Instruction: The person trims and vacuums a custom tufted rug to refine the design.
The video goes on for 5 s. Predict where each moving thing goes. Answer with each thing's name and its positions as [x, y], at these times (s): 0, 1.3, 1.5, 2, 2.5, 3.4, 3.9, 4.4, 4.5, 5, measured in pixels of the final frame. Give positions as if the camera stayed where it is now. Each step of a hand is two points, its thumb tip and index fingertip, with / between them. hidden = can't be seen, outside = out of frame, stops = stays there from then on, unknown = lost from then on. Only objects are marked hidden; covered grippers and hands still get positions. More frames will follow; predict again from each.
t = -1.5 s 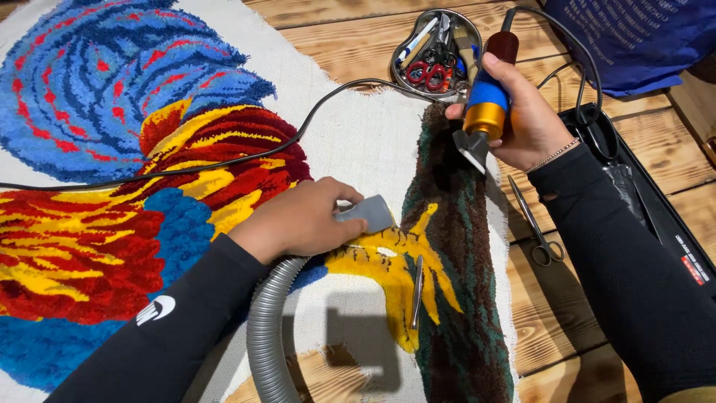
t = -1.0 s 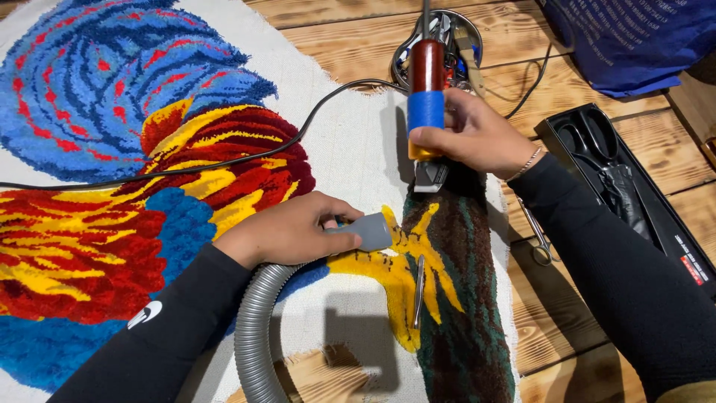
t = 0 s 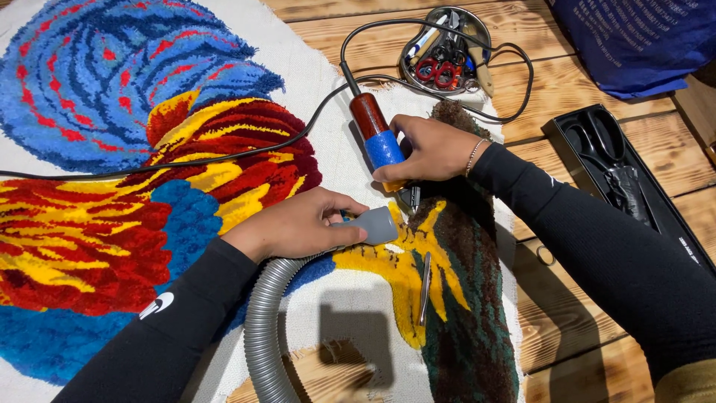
red, blue and gold electric rug trimmer: [383, 149] [407, 125] [421, 125] [441, 130] [462, 143] [368, 130] stops
grey vacuum hose with nozzle: [281, 270] [285, 268] [291, 268] [308, 269] [286, 274] [298, 282] [296, 287] [284, 312] stops
long slim silver scissors: [544, 250] [544, 250] [544, 250] [544, 250] [544, 250] [544, 250] [572, 249] [594, 230] [602, 236] [529, 262]
left hand: [363, 241]/[370, 222] [363, 238]/[374, 217] [368, 232]/[379, 204] [379, 235]/[390, 200] [361, 240]/[366, 205] [358, 250]/[368, 197] [385, 248]/[380, 205] [386, 212]/[385, 205] stops
right hand: [377, 183]/[392, 142] [404, 140]/[397, 126] [409, 102]/[402, 117] [430, 85]/[414, 111] [434, 100]/[426, 121] [495, 173]/[510, 170] [547, 258]/[559, 244] [561, 234]/[562, 214] [555, 233]/[551, 210] [490, 233]/[505, 208]

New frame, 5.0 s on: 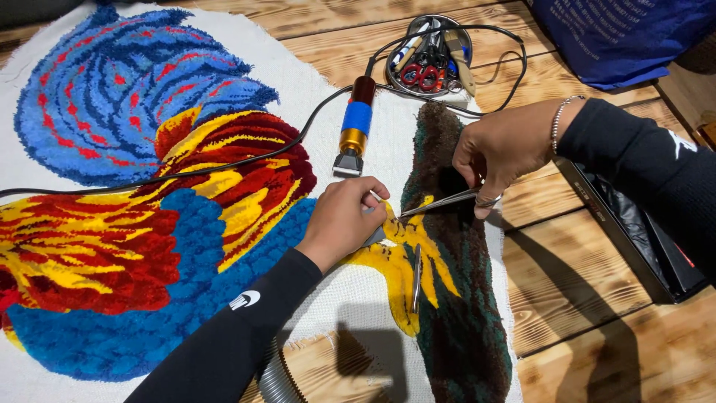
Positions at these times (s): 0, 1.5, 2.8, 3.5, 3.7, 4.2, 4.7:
grey vacuum hose with nozzle: [275, 356] [275, 356] [315, 295] [280, 293] [281, 287] [272, 287] [262, 283]
long slim silver scissors: [450, 200] [436, 194] [478, 186] [462, 190] [410, 142] [419, 139] [411, 136]
left hand: [383, 206]/[382, 199] [389, 209]/[388, 208] [364, 225]/[357, 194] [356, 233]/[369, 197] [353, 233]/[370, 196] [352, 232]/[373, 196] [347, 229]/[360, 191]
right hand: [477, 219]/[491, 195] [471, 214]/[479, 186] [519, 201]/[519, 187] [501, 196]/[501, 184] [421, 171]/[424, 157] [408, 167]/[418, 156] [407, 170]/[420, 154]

